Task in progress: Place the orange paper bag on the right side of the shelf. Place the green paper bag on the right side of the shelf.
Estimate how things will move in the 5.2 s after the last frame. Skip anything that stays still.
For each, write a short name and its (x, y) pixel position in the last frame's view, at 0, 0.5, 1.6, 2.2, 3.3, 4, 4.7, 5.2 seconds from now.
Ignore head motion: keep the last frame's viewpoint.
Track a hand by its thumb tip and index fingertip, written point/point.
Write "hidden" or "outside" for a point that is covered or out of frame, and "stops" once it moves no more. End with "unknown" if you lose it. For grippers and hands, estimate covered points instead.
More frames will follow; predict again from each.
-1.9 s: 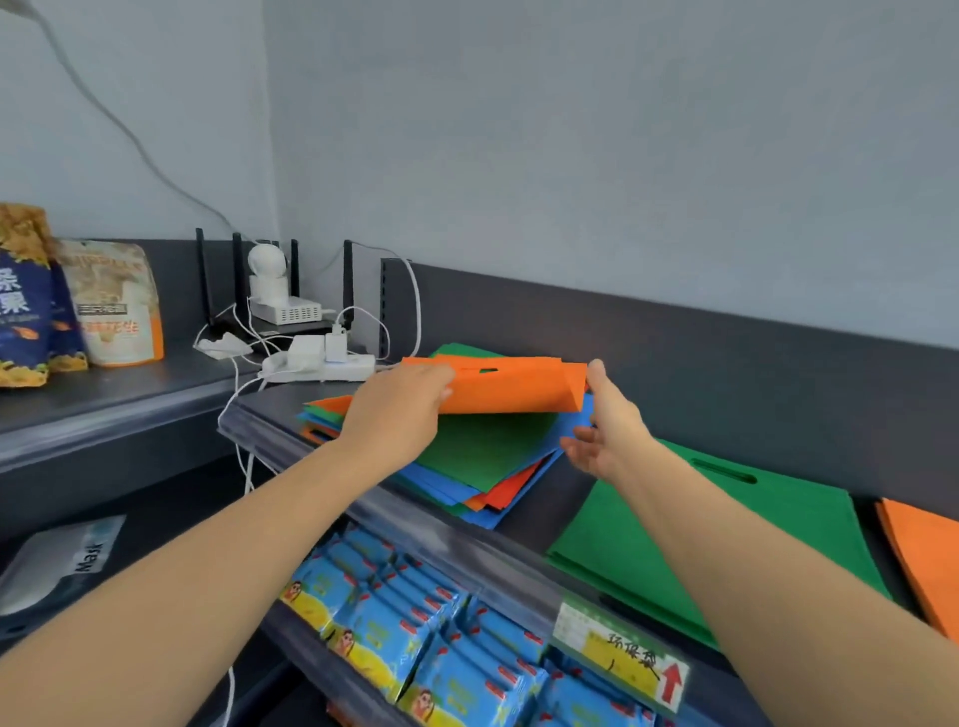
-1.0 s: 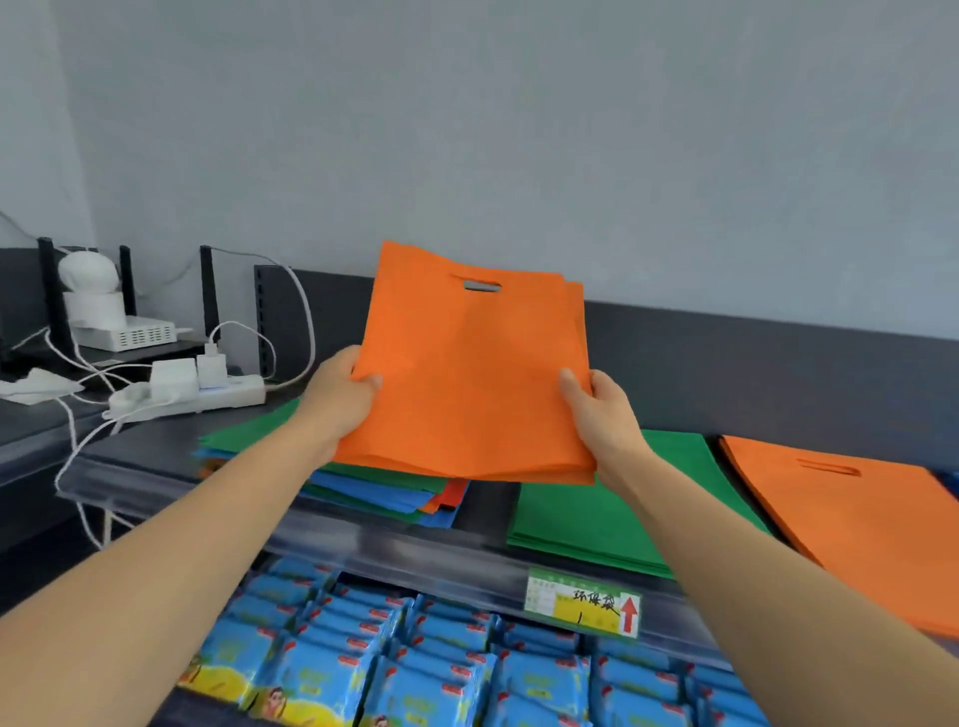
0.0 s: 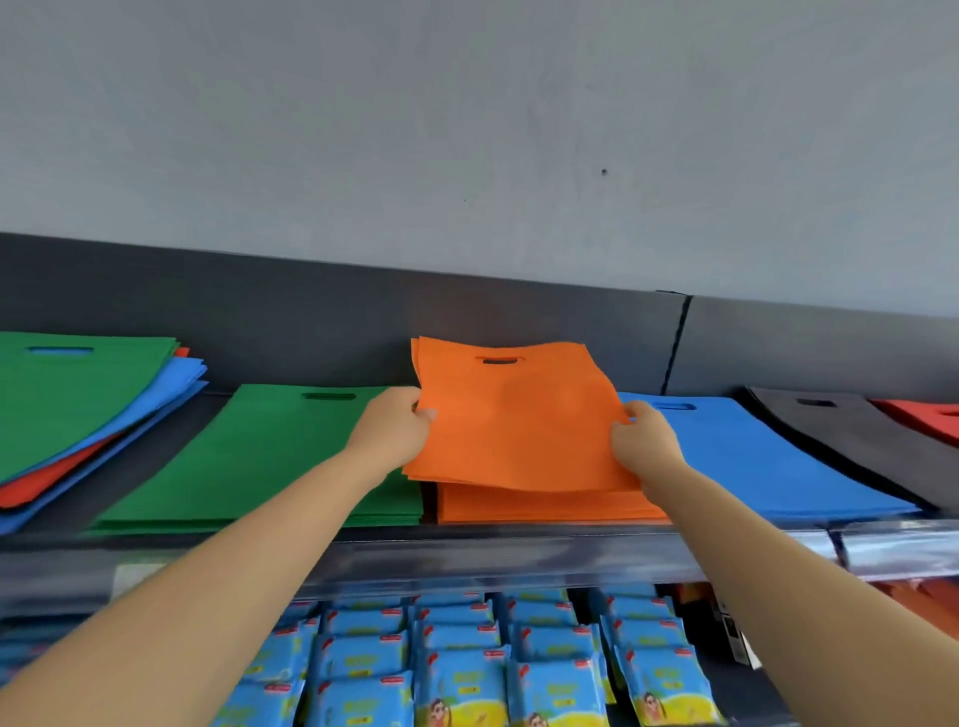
orange bags: (517, 420) (532, 449) (511, 438) stops
green bags: (52, 393) (52, 393) (52, 393) (51, 399) (18, 388) (71, 396) (80, 371) (179, 346)
left hand: (430, 403)/(434, 416) (462, 442)/(442, 453) outside outside outside outside outside outside
right hand: (624, 427)/(614, 413) (648, 461)/(640, 464) (150, 473)/(172, 430) outside outside (71, 387)/(66, 364) (141, 368)/(141, 362) (236, 348)/(247, 333)

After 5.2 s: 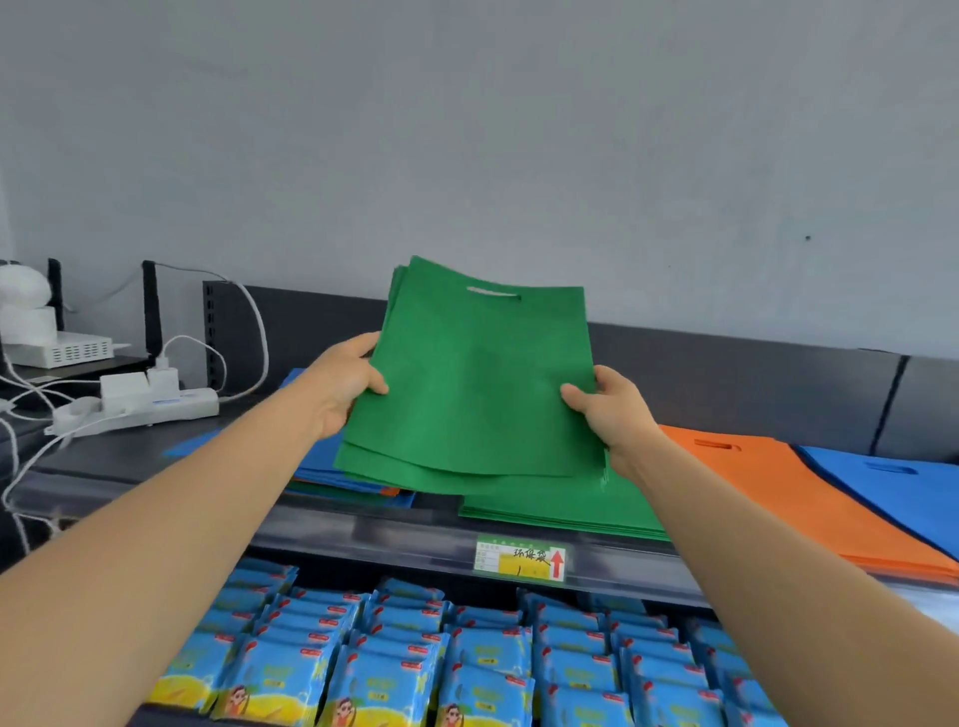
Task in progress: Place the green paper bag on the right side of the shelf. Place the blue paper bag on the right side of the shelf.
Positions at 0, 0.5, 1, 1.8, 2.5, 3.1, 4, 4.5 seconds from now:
green bags: (479, 382) (595, 383) (577, 457) (568, 475) stops
blue bags: (307, 450) (307, 450) (307, 450) (307, 450) (350, 400) (379, 429) (559, 374) (762, 428)
left hand: (382, 390)/(404, 342) (497, 404)/(496, 335) (473, 457)/(472, 397) (406, 438)/(410, 416) (324, 404)/(289, 418) (356, 405)/(331, 431) (465, 376)/(470, 377) (711, 423)/(706, 435)
right hand: (563, 388)/(563, 376) (663, 412)/(669, 374) (657, 471)/(650, 446) (504, 448)/(504, 422) (401, 421)/(406, 400) (440, 450)/(425, 428) (652, 448)/(643, 447) outside

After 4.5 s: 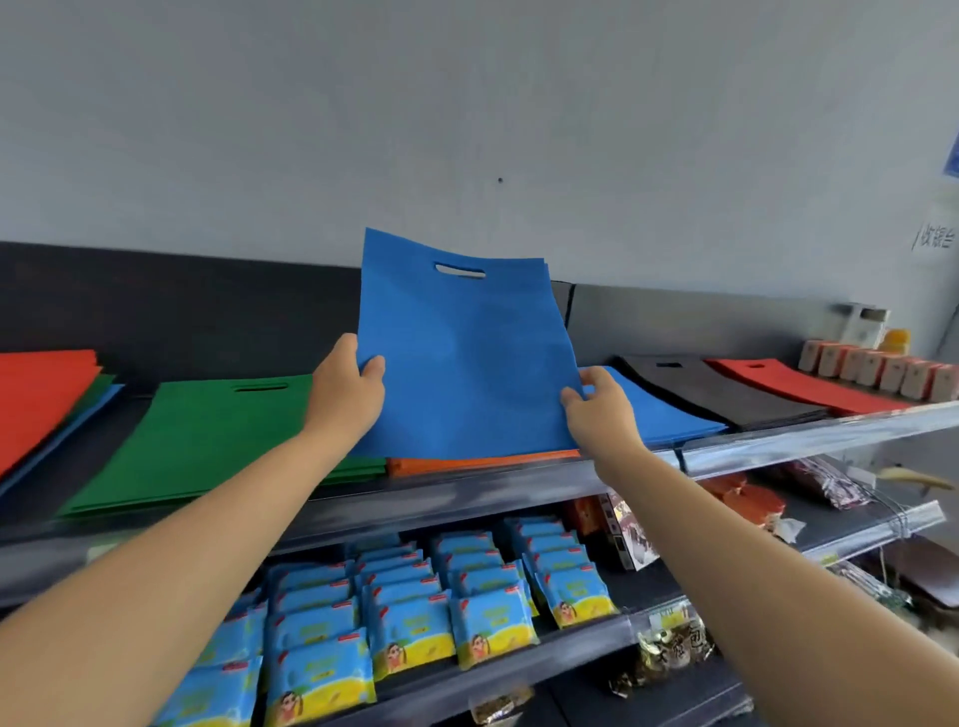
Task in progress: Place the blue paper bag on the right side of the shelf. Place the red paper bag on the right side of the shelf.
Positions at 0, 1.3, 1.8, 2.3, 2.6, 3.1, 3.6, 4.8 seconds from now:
blue bags: (465, 357) (600, 404) (601, 406) (588, 400) stops
red bags: (33, 397) (33, 397) (33, 397) (33, 397) (33, 397) (33, 397) (33, 397) outside
left hand: (373, 357)/(368, 370) (567, 392)/(551, 381) (580, 403)/(557, 398) (563, 411)/(541, 403) (504, 467)/(477, 461) (251, 580)/(194, 576) outside outside
right hand: (571, 388)/(566, 377) (683, 396)/(678, 402) (687, 405)/(686, 409) (620, 397)/(606, 376) (568, 442)/(542, 412) (382, 517)/(359, 478) (109, 530)/(97, 480) outside

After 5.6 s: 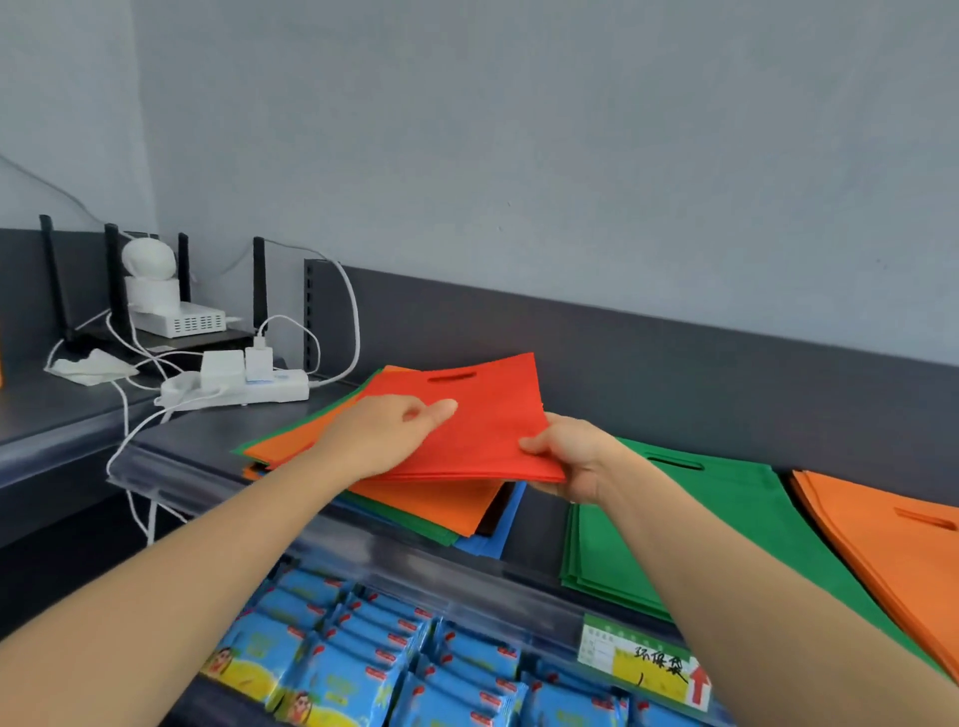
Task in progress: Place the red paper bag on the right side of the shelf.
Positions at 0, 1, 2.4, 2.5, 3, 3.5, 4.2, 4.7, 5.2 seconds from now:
red bags: (465, 423) (668, 380) hidden hidden hidden hidden hidden hidden hidden
left hand: (454, 400)/(434, 419) (546, 390)/(547, 377) unknown
right hand: (519, 449)/(506, 422) (813, 459)/(799, 427) unknown

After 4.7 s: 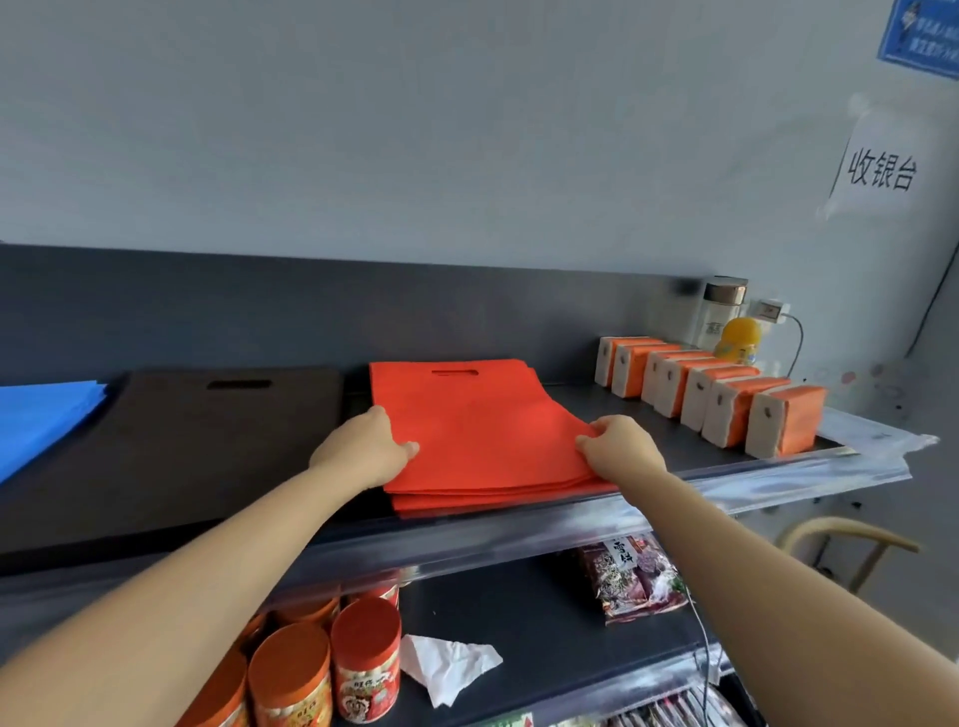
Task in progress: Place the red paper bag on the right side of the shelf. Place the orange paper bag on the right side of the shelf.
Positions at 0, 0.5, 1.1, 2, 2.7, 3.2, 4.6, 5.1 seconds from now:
red bags: (482, 427) (487, 429) (507, 437) hidden hidden hidden hidden hidden
left hand: (414, 437)/(385, 425) (413, 434)/(393, 427) (177, 467)/(154, 476) unknown
right hand: (583, 437)/(588, 432) (591, 440)/(591, 429) (353, 454)/(353, 411) outside unknown

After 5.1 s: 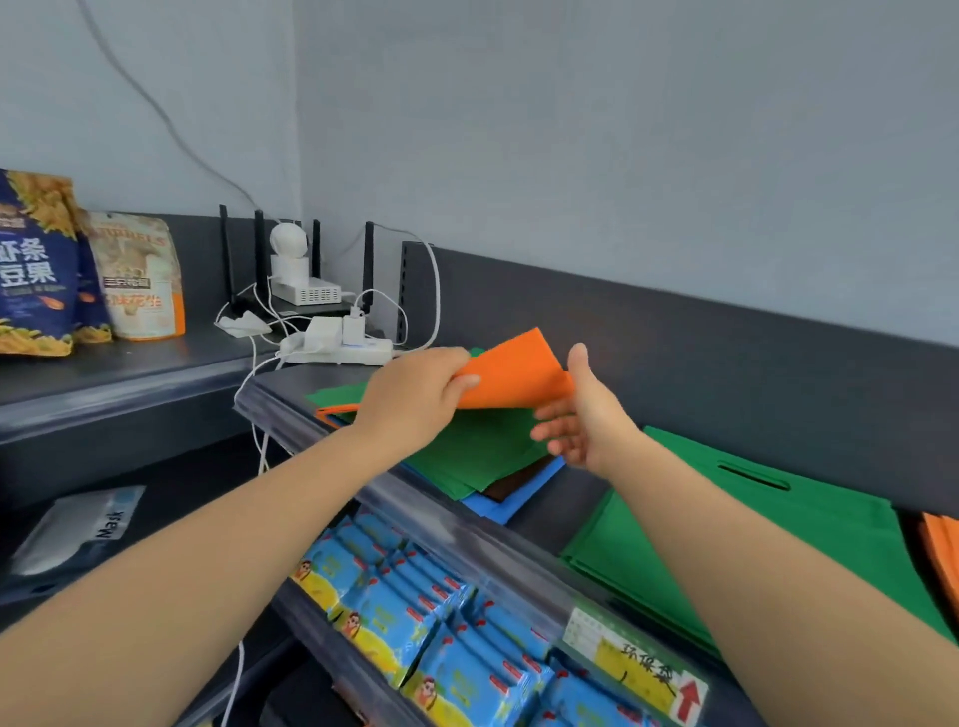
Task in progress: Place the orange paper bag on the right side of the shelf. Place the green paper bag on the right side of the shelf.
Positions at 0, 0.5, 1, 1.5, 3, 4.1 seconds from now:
orange bags: (494, 379) (513, 399) (577, 336) (765, 397) outside outside
left hand: (475, 369)/(448, 385) (433, 368)/(440, 378) (457, 363)/(466, 365) (623, 373)/(636, 384) outside (423, 476)/(406, 457)
right hand: (568, 347)/(537, 415) (576, 427)/(563, 399) (645, 435)/(646, 404) (939, 530)/(954, 522) outside (523, 522)/(539, 470)

